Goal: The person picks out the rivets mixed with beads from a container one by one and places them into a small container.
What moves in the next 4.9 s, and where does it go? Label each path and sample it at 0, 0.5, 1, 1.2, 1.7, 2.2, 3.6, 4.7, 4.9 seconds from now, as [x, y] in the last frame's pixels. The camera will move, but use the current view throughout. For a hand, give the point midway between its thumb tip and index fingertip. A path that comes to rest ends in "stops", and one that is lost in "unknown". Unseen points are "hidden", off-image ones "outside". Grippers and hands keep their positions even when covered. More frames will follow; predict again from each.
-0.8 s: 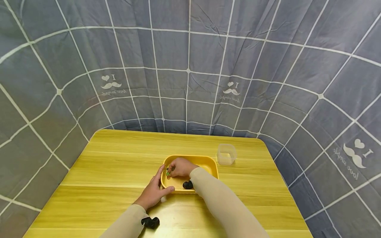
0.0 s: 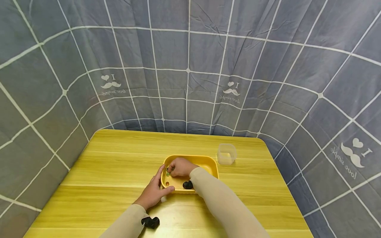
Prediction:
small metal rivet: hidden hidden hidden hidden hidden hidden [171, 172] [178, 167] [182, 164]
right hand: [168, 176] [168, 174] [166, 176] [165, 177] [165, 176] [165, 177] [170, 173] [177, 168] [180, 165]

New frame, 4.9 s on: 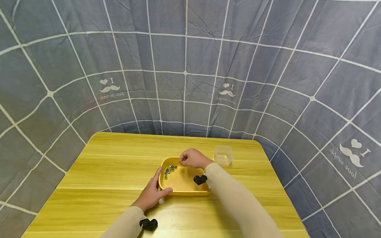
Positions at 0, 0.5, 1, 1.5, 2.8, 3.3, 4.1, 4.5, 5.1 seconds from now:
small metal rivet: [180, 163] [192, 156] [208, 150] [218, 148] [222, 148] [223, 145] hidden hidden hidden
left hand: [165, 177] [164, 178] [164, 178] [164, 178] [166, 176] [169, 173] [174, 168] [174, 169] [177, 173]
right hand: [178, 165] [190, 157] [206, 150] [216, 149] [220, 149] [221, 146] [209, 140] [197, 144] [184, 157]

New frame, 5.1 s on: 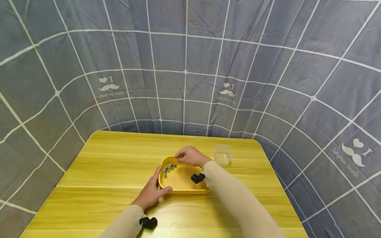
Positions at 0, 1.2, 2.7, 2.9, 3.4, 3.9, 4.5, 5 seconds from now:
right hand: [174, 161] [165, 174] [164, 178] [164, 178] [164, 180] [165, 180] [167, 179] [168, 178]

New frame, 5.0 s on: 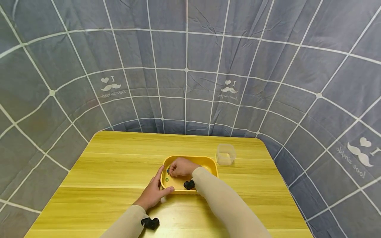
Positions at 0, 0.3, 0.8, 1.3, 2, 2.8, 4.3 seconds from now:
small metal rivet: hidden hidden [175, 171] [176, 168] [178, 167] [182, 163] [198, 152]
right hand: [169, 177] [170, 176] [173, 173] [175, 170] [177, 168] [181, 165] [196, 152]

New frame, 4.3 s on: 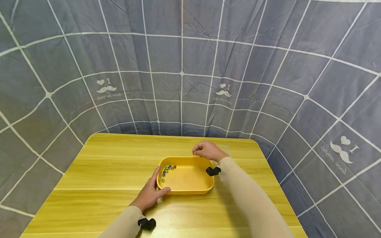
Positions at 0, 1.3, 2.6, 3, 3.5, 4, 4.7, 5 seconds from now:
small metal rivet: [193, 154] [215, 150] [215, 144] [215, 144] hidden hidden hidden hidden
left hand: [163, 177] [165, 180] [157, 164] [158, 164] [157, 165] [153, 167] stops
right hand: [191, 154] [212, 150] [212, 144] [213, 145] [213, 146] [205, 147] [177, 149] [165, 155]

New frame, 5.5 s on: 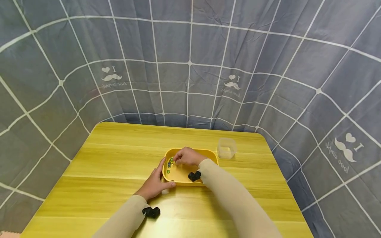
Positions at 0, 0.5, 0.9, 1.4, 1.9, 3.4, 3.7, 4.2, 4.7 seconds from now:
right hand: [172, 164] [170, 163] [170, 162] [169, 162] [170, 164] [177, 178] stops

